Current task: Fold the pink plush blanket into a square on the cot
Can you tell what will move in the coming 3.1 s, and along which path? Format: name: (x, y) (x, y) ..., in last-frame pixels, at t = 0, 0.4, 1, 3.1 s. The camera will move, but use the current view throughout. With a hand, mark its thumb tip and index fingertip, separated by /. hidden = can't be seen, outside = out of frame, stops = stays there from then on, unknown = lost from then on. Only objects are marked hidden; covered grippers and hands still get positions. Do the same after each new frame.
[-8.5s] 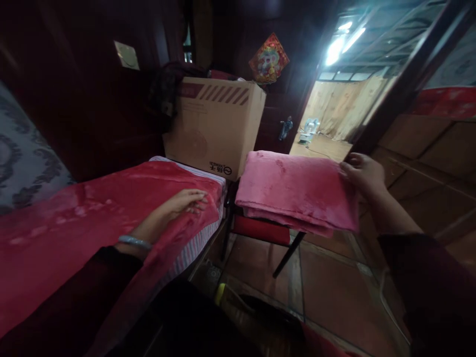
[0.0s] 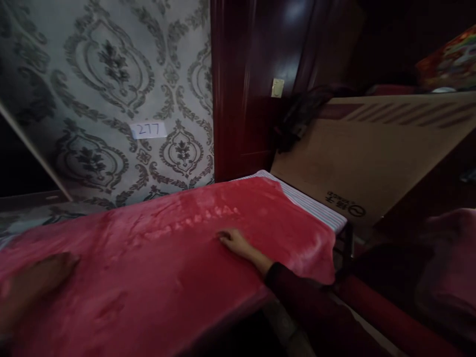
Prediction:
large red-pink plush blanket: (171, 263) (201, 250) (211, 238) (210, 240)
right hand: (221, 239)/(215, 236) (277, 192)/(276, 189) (275, 172)/(273, 169) (305, 201)/(305, 203)

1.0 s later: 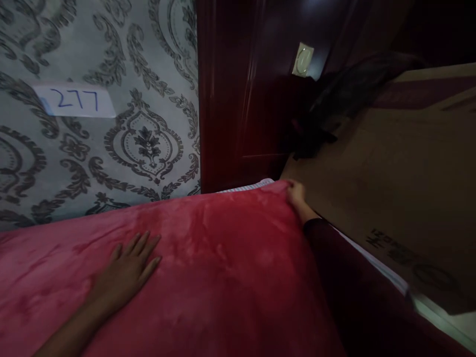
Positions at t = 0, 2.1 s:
right hand: (286, 186)/(283, 180) (331, 237)/(329, 240)

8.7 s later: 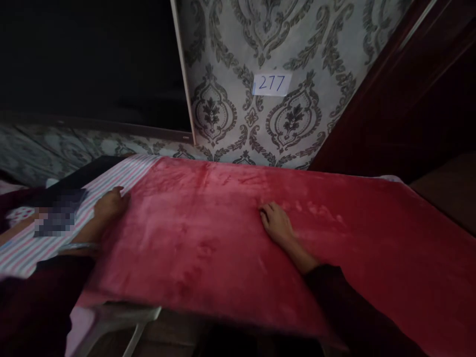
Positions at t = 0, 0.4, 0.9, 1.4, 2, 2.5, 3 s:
large red-pink plush blanket: (275, 243) (283, 245) (289, 248) (276, 237) stops
left hand: (129, 193)/(122, 188) (90, 241)/(86, 239) (71, 259)/(59, 261) (229, 234)/(228, 214) (174, 224)/(170, 210) (253, 211)/(252, 196) (172, 194)/(168, 184)
right hand: (263, 211)/(258, 210) (280, 251)/(269, 237) (371, 330)/(357, 294) (338, 264)/(334, 242) (323, 264)/(317, 244) (307, 213)/(303, 202) (298, 218)/(296, 207)

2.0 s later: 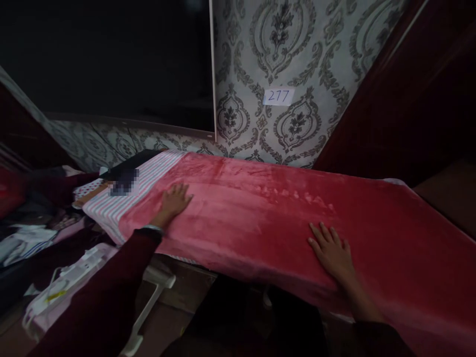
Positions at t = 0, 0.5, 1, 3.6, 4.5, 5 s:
left hand: (197, 197)/(194, 188) (257, 194)/(258, 184) (196, 177)/(193, 171) unknown
right hand: (311, 238)/(309, 226) (302, 200)/(301, 192) (295, 205)/(295, 197) (283, 192)/(282, 184) (262, 209)/(261, 198) (244, 234)/(244, 219)

